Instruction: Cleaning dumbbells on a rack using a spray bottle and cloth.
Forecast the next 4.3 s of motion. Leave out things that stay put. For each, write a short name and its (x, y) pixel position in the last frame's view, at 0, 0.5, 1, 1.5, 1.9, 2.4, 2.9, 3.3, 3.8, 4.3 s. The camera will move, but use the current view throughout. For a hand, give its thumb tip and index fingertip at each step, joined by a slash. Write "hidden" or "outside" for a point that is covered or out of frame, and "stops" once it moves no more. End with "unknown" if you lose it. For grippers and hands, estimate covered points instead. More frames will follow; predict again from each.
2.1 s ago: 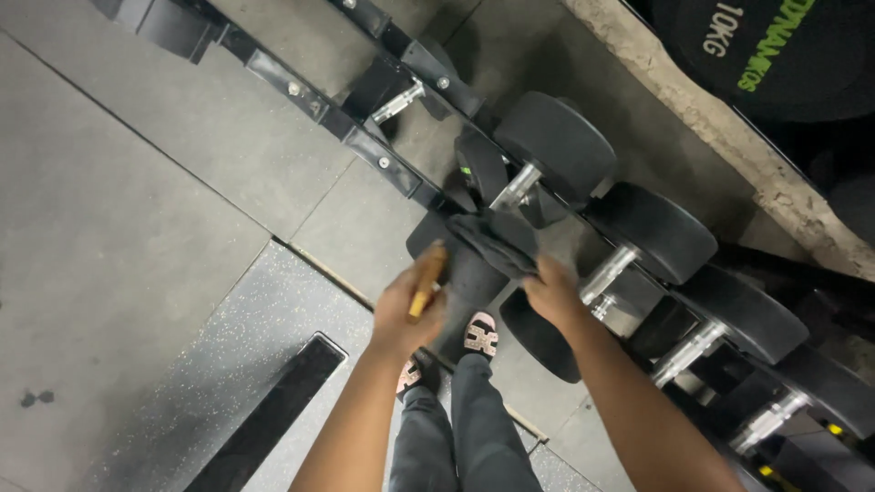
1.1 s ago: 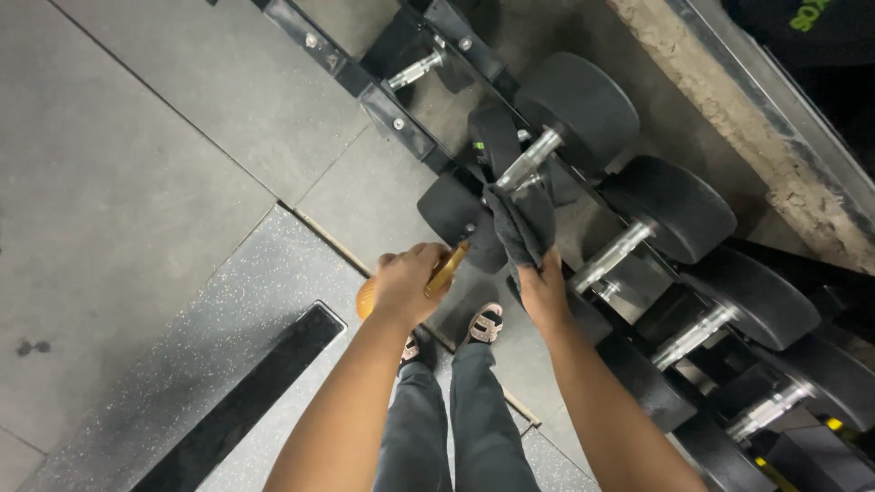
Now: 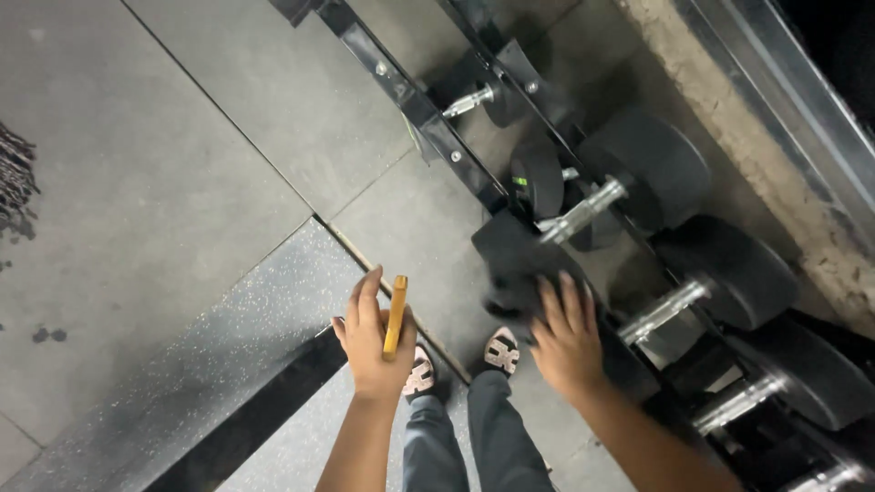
orange spray bottle: (392, 325) (381, 307) (384, 294) (406, 295) (419, 300) (421, 299) (443, 309) (456, 333) (460, 331) (462, 320)
dark gray cloth: (530, 284) (478, 217) (471, 210) (502, 273) (554, 273) (534, 253) (548, 212) (597, 207) (554, 150) (623, 220)
left hand: (407, 320)/(378, 270) (397, 300)/(364, 255) (399, 289)/(363, 245) (422, 287)/(396, 244) (436, 293)/(413, 250) (434, 289)/(413, 247) (458, 305)/(446, 260) (472, 313)/(472, 279) (478, 313)/(474, 272) (484, 302)/(475, 263)
right hand: (533, 341)/(540, 320) (472, 249)/(476, 233) (450, 233)/(458, 212) (488, 311)/(479, 281) (517, 268)/(535, 275) (514, 263)/(542, 274) (565, 251)/(577, 250) (591, 248)/(595, 225) (519, 188)/(527, 162) (587, 253)/(613, 224)

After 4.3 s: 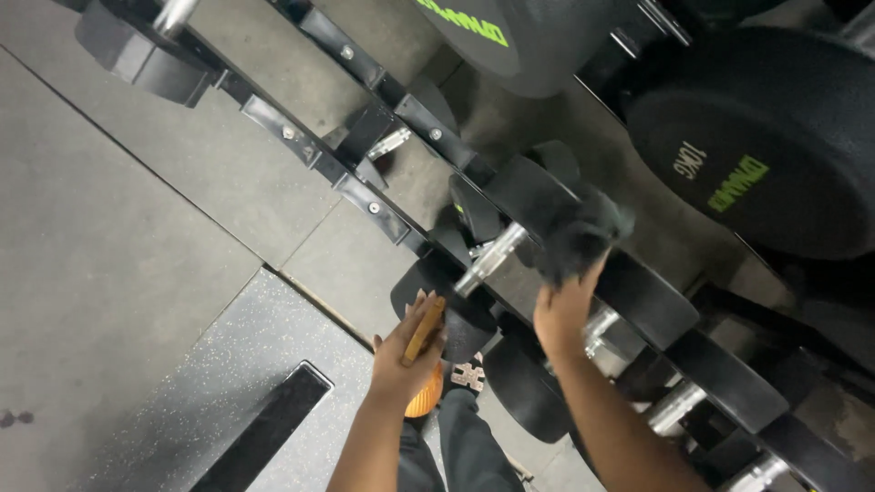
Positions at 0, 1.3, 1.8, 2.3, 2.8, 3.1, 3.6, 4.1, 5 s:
orange spray bottle: (424, 361) (415, 360) (413, 357) (415, 361) (300, 292) (264, 253) (273, 264) (286, 267) (321, 275)
dark gray cloth: (581, 235) (587, 254) (587, 246) (586, 222) (538, 203) (427, 279) (382, 268) (411, 309) (415, 296)
left hand: (445, 339)/(434, 298) (441, 335)/(425, 294) (439, 333)/(423, 290) (444, 341)/(425, 293) (328, 287)/(314, 236) (287, 257)/(288, 202) (301, 263)/(292, 203) (313, 266)/(309, 207) (338, 280)/(351, 234)
right hand: (549, 274)/(573, 240) (561, 267)/(557, 260) (566, 241)/(569, 235) (549, 257)/(582, 218) (502, 241)/(513, 222) (423, 301)/(447, 278) (365, 295)/(377, 284) (389, 358)/(395, 340) (389, 307)/(405, 288)

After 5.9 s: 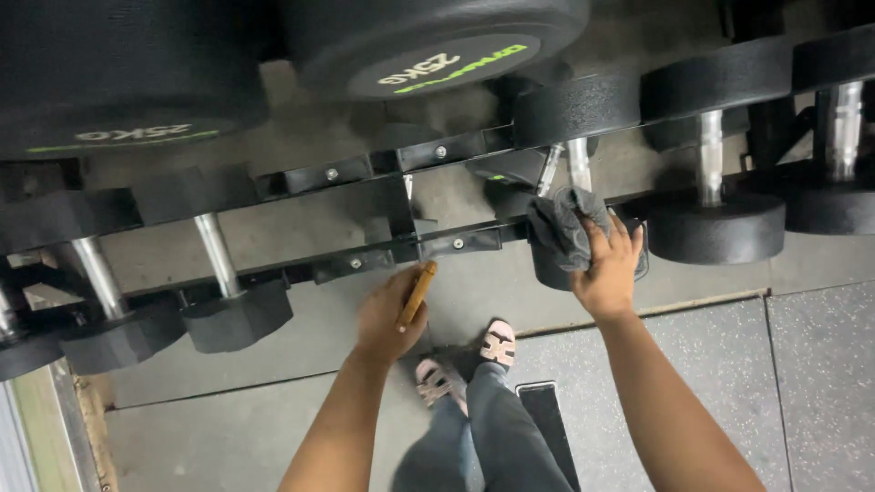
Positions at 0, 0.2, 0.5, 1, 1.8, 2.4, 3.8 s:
orange spray bottle: (412, 301) (417, 294) (401, 292) (384, 302) (342, 292) (340, 290) (348, 295)
dark gray cloth: (569, 227) (567, 225) (587, 223) (539, 254) (456, 264) (501, 270) (522, 241)
left hand: (421, 304)/(419, 268) (432, 294)/(427, 267) (433, 287)/(428, 274) (403, 297)/(398, 257) (358, 288)/(335, 248) (357, 284)/(335, 244) (371, 286)/(352, 250)
right hand: (577, 260)/(586, 220) (574, 261)/(581, 216) (594, 251)/(610, 215) (521, 282)/(542, 249) (466, 285)/(466, 268) (490, 288)/(488, 275) (503, 259)/(536, 249)

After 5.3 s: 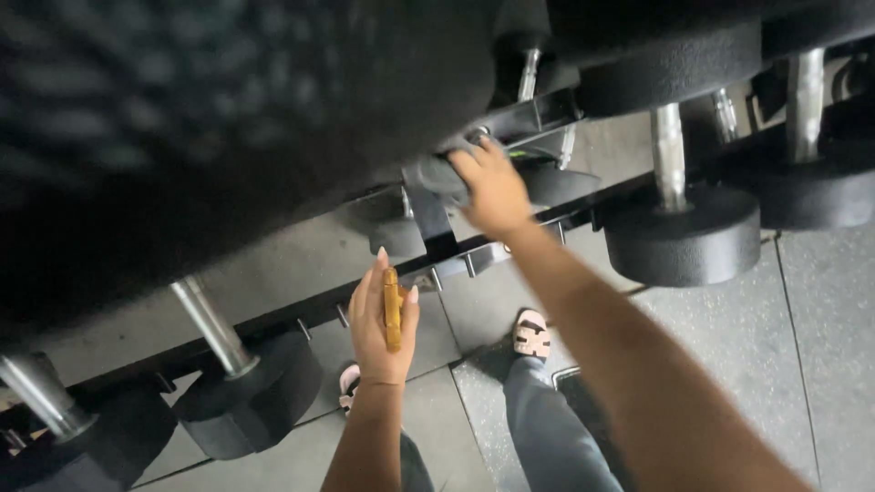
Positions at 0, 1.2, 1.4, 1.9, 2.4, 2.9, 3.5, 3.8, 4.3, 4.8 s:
orange spray bottle: (392, 309) (389, 315) (392, 310) (390, 309) (387, 300) (396, 296) (381, 301) (380, 308) stops
dark gray cloth: (446, 172) (547, 114) (543, 131) (469, 106) (437, 170) (452, 171) (500, 159) (499, 162) (498, 166) (485, 128)
left hand: (414, 294)/(382, 257) (410, 300)/(375, 264) (412, 297)/(377, 263) (412, 294)/(376, 259) (404, 281)/(366, 247) (418, 282)/(380, 242) (405, 290)/(361, 252) (394, 288)/(354, 257) stops
right hand: (457, 204)/(451, 156) (554, 142)/(567, 122) (539, 166)/(552, 130) (475, 157)/(478, 121) (475, 202)/(446, 158) (483, 208)/(468, 191) (506, 186)/(497, 145) (504, 152)/(507, 140) (501, 151)/(499, 141) (509, 153)/(501, 124)

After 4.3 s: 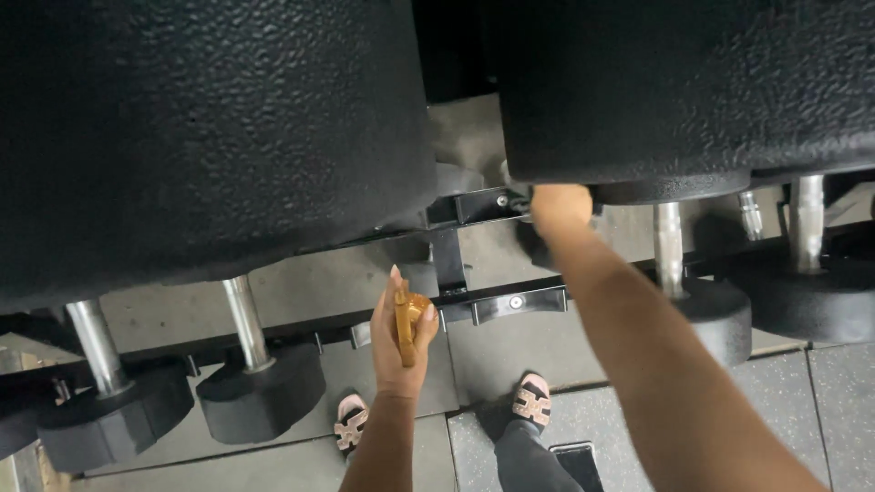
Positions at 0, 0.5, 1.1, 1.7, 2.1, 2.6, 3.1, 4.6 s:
orange spray bottle: (412, 321) (411, 319) (379, 326) (349, 290) (350, 302) (351, 299) (351, 292) (342, 290)
dark gray cloth: (536, 205) (529, 168) hidden hidden hidden (394, 225) (476, 208) (493, 171)
left hand: (430, 306)/(402, 275) (431, 307)/(399, 271) (400, 330)/(370, 296) (362, 280)/(337, 226) (372, 276)/(353, 235) (373, 283)/(364, 243) (377, 281)/(368, 242) (366, 278)/(358, 245)
right hand: (541, 192)/(540, 182) (549, 195)/(545, 167) (500, 212)/(502, 192) (501, 222)/(506, 206) (493, 224)/(499, 213) (390, 257)/(396, 227) (481, 240)/(478, 212) (489, 213)/(498, 182)

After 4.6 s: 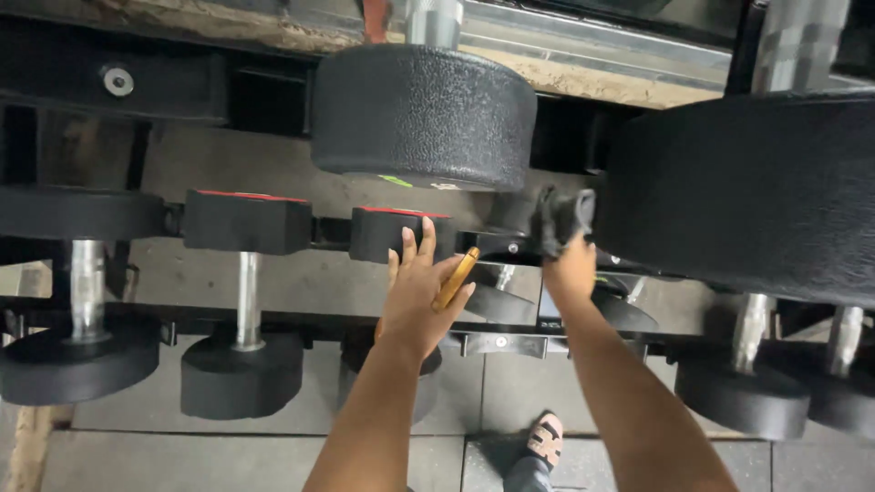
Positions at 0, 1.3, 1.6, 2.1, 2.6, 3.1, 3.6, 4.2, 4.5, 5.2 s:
orange spray bottle: (440, 295) (483, 336) (459, 364) (432, 413) (422, 432) (424, 433) (423, 428) (420, 435) (413, 453) (408, 469)
dark gray cloth: (563, 221) (579, 236) (569, 230) (546, 336) (477, 350) (459, 345) (541, 356) (463, 357) (542, 313) (482, 338)
left hand: (470, 290)/(466, 258) (508, 326)/(485, 285) (477, 354)/(452, 319) (445, 412)/(435, 367) (434, 434)/(433, 381) (430, 431)/(430, 376) (438, 431)/(429, 375) (445, 424)/(427, 375) (426, 426)/(404, 383) (422, 433)/(392, 390)
right hand: (549, 257)/(565, 232) (579, 272)/(573, 247) (573, 256)/(570, 235) (550, 369)/(550, 354) (496, 382)/(489, 370) (450, 369)/(461, 351) (543, 388)/(553, 358) (474, 371)/(473, 350) (538, 328)/(547, 307) (495, 331)/(494, 315)

